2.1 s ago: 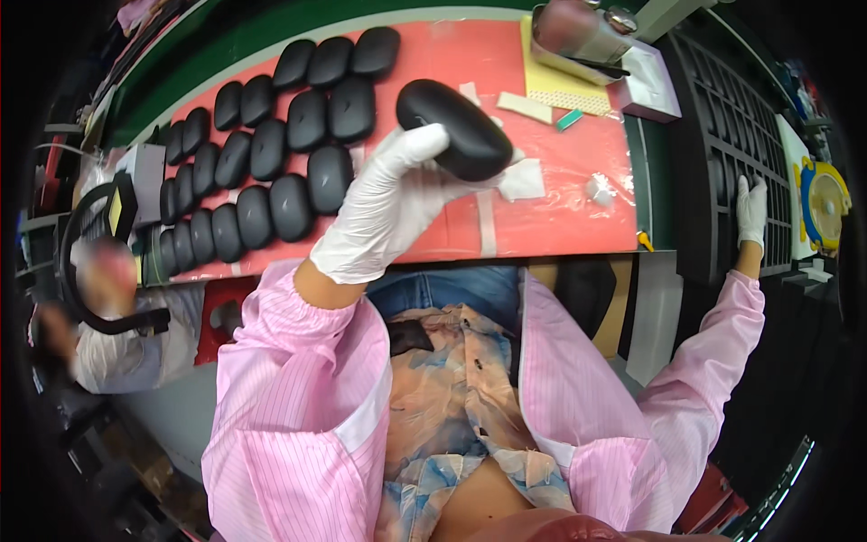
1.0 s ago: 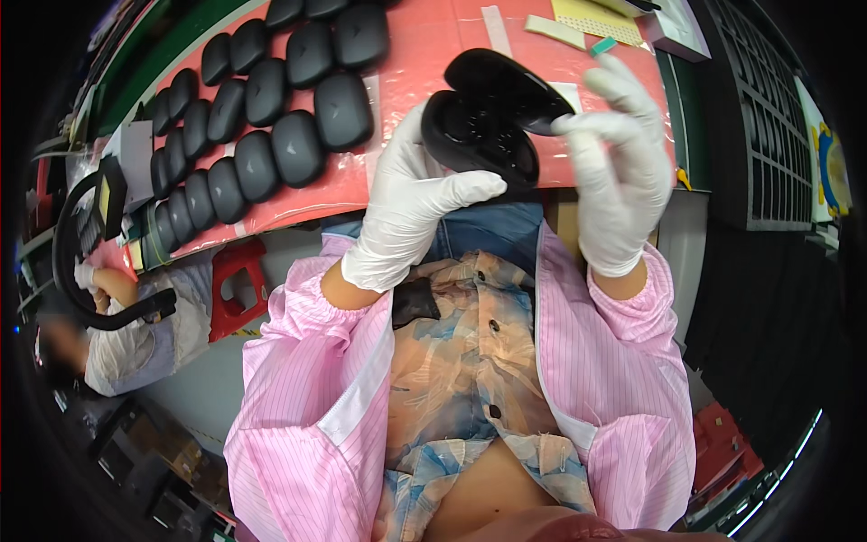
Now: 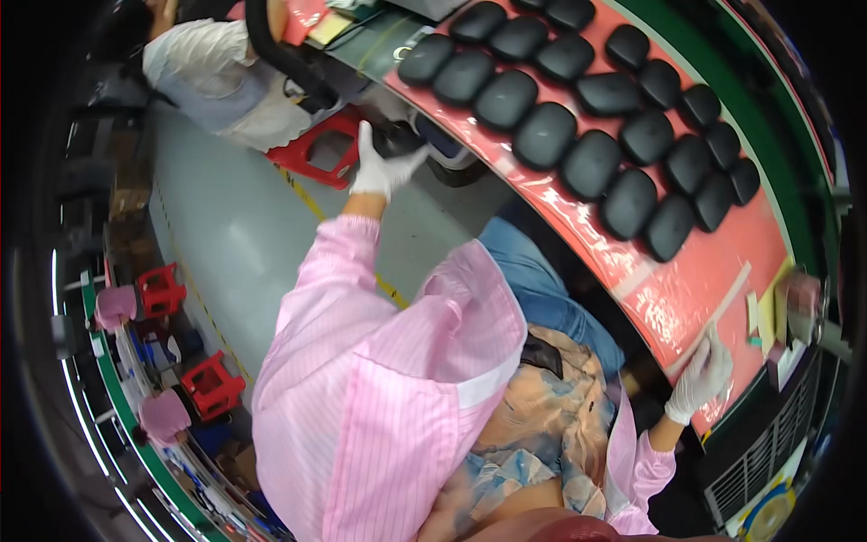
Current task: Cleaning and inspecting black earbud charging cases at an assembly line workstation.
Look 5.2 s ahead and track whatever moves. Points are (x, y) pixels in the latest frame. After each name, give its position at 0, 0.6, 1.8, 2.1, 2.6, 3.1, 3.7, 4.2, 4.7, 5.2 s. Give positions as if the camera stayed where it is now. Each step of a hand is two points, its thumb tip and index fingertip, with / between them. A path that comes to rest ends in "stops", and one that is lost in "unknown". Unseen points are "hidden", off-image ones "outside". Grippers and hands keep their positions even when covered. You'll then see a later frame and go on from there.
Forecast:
black earbud charging case: (394, 137) (343, 123) (654, 268) (671, 284) (659, 271) (672, 287) (676, 316) (673, 314) (663, 318) (670, 313)
small white cleaning wipe: (710, 335) (715, 328) (696, 273) (687, 307) (725, 303) (746, 308) (724, 270) (728, 307) (690, 314) (689, 337)
left hand: (354, 123)/(391, 127) (319, 118)/(332, 115) (665, 211)/(678, 217) (641, 210)/(710, 244) (667, 195)/(679, 213) (692, 203)/(711, 259) (699, 213)/(730, 291) (707, 236)/(707, 299) (694, 235)/(692, 293) (698, 245)/(692, 301)
right hand: (707, 339)/(713, 326) (713, 337)/(719, 319) (699, 292)/(703, 271) (690, 318)/(688, 299) (703, 314)/(705, 299) (706, 303)/(717, 286) (719, 293)/(722, 271) (725, 313)/(730, 294) (695, 323)/(694, 304) (694, 340)/(696, 325)

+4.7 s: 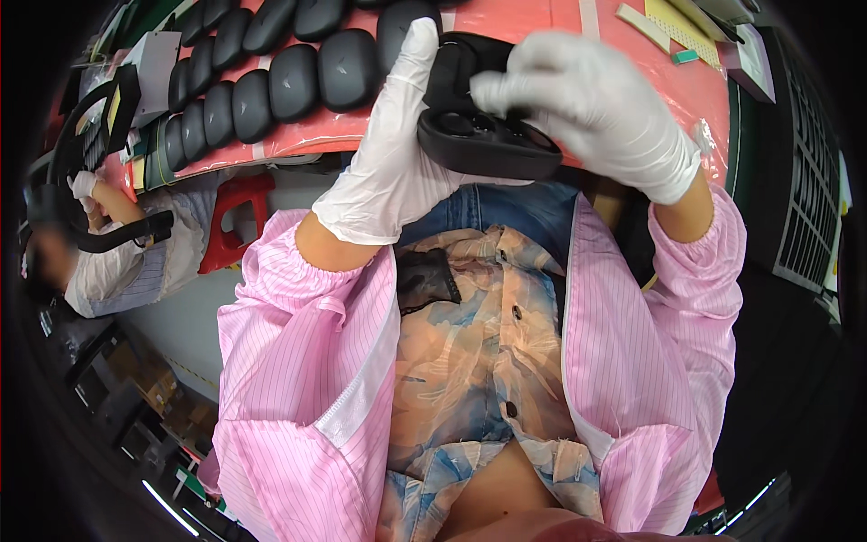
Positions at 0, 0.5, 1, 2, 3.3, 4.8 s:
black earbud charging case: (485, 125) (487, 113) (510, 96) (516, 115) (550, 111) (508, 94)
small white cleaning wipe: (488, 92) (537, 118) (481, 132) (605, 70) (586, 69) (568, 70)
left hand: (399, 26)/(507, 69) (413, 28)/(524, 77) (467, 66)/(504, 78) (487, 70)/(530, 87) (548, 139)/(532, 14) (448, 37)/(505, 41)
right hand: (541, 94)/(499, 78) (573, 113)/(551, 95) (544, 136)/(518, 114) (601, 104)/(585, 74) (572, 118)/(570, 74) (579, 121)/(553, 85)

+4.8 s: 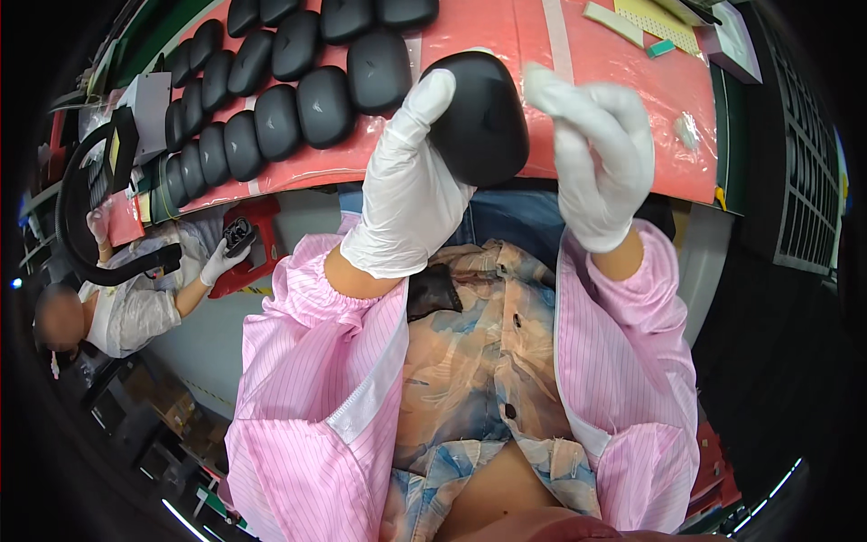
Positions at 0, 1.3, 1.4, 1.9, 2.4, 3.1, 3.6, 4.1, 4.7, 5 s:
black earbud charging case: (478, 119) (461, 126) (461, 116) (446, 107) (691, 110) (712, 105) stops
black earbud charging case: hidden hidden hidden hidden hidden hidden outside (518, 64) (504, 91) (508, 117)
small white cleaning wipe: (539, 85) (489, 100) (456, 197) (550, 132) (566, 80) stops
left hand: (413, 70)/(471, 65) (405, 56)/(515, 56) (403, 52)/(511, 44) (377, 58)/(474, 35) (597, 119)/(584, 42) outside outside (536, 81)/(526, 32) (501, 109)/(511, 66) (519, 161)/(514, 96)
right hand: (554, 137)/(519, 107) (530, 130)/(486, 109) (504, 182)/(455, 172) (561, 153)/(536, 124) (682, 124)/(719, 96) (613, 154)/(625, 126) (623, 112)/(652, 63) (524, 121)/(556, 41) (532, 167)/(551, 88) (549, 164)/(547, 93)

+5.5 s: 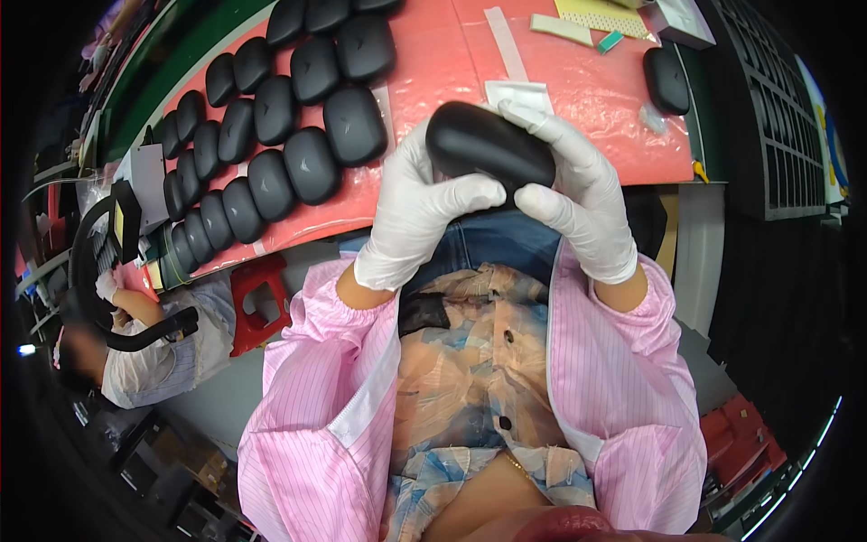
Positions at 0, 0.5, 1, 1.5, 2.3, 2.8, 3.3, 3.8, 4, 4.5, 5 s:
black earbud charging case: (490, 149) (520, 139) (509, 179) (483, 244) (218, 316) (255, 302) (236, 246) (313, 157) (336, 171) (328, 186) (376, 173)
small white cleaning wipe: (519, 98) (519, 98) (519, 98) (519, 98) (498, 95) outside outside (364, 127) (418, 111) (424, 147) (401, 120)
left hand: (501, 194)/(485, 127) (533, 218)/(509, 123) (424, 122)/(525, 143) (447, 226)/(506, 199) (213, 290)/(211, 294) (220, 308)/(252, 270) (171, 301)/(222, 177) (176, 176)/(301, 70) (203, 174)/(336, 78) (189, 236)/(306, 102) (252, 160)/(359, 88)
right hand: (520, 189)/(506, 116) (552, 182)/(555, 174) (675, 149)/(673, 124) (491, 228)/(480, 183) (520, 114)/(498, 90) outside outside (424, 111)/(363, 118) (452, 137)/(396, 149) (454, 133)/(394, 141) (436, 142)/(386, 135)

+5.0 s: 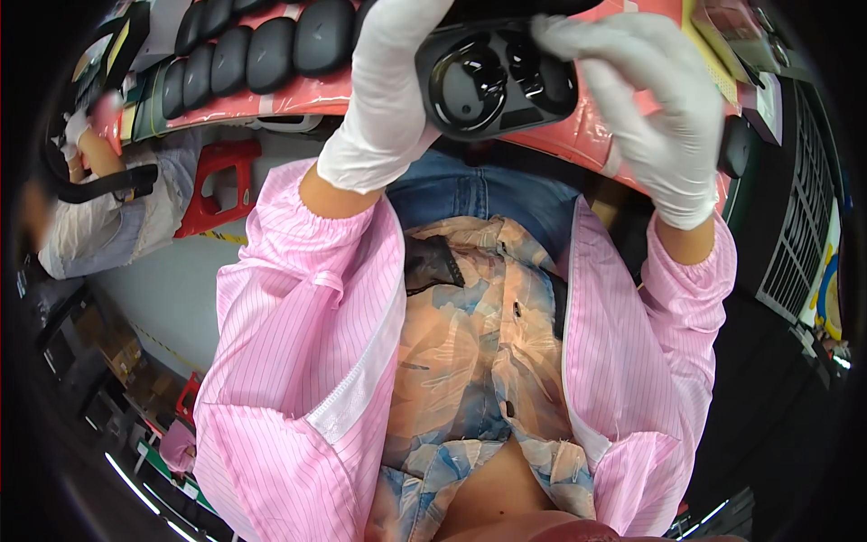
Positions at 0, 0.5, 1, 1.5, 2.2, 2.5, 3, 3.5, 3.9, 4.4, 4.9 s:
black earbud charging case: (494, 65) (489, 76) (490, 61) (510, 43) (540, 76) (570, 82) (562, 112) (574, 94) (599, 107) (566, 99) (565, 120)
small white cleaning wipe: (549, 34) (561, 67) (569, 92) (599, 106) (601, 48) (669, 99) (611, 86) (615, 93) (613, 89) (612, 84) (606, 139)
left hand: outside outside outside outside outside/(568, 45) outside/(586, 41) (544, 63)/(581, 87) (572, 128)/(580, 20) (588, 136)/(607, 16) (576, 135)/(575, 29) (525, 31)/(590, 87)
right hand: (585, 74)/(553, 34) (572, 92)/(519, 76) (595, 111)/(573, 80) (594, 117)/(590, 88) (640, 74)/(617, 53) (671, 116)/(671, 90) (625, 115)/(618, 88) (609, 127)/(609, 90) (594, 126)/(594, 94) (621, 111)/(619, 77) (637, 165)/(615, 131)

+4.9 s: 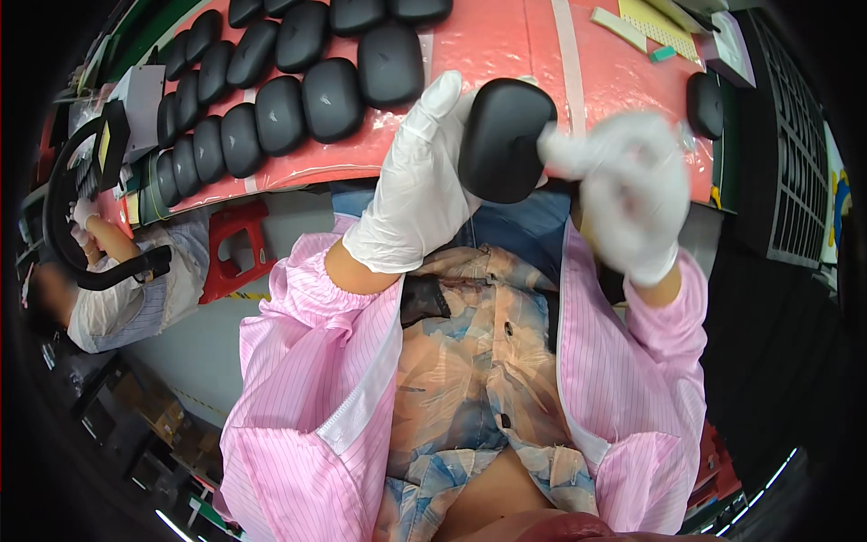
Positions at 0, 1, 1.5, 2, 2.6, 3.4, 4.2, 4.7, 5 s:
black earbud charging case: (704, 104) (704, 104) (704, 104) (704, 104) (704, 104) (825, 168) hidden hidden hidden
black earbud charging case: (507, 140) (500, 109) (456, 126) (442, 132) (650, 132) hidden hidden hidden hidden
small white cleaning wipe: (553, 146) (549, 172) (471, 209) (492, 218) (607, 89) stops
left hand: (440, 67)/(528, 96) (433, 61)/(495, 58) (409, 53)/(499, 80) (376, 46)/(531, 35) (556, 116)/(564, 72) (554, 140)/(552, 119) (421, 219)/(420, 216) outside unknown
right hand: (591, 164)/(552, 138) (562, 177)/(546, 162) (522, 207)/(474, 204) (534, 216)/(501, 213) (648, 161)/(666, 131) (821, 182)/(831, 186) (786, 161)/(800, 138) (606, 226)/(607, 224) (622, 183)/(627, 180)

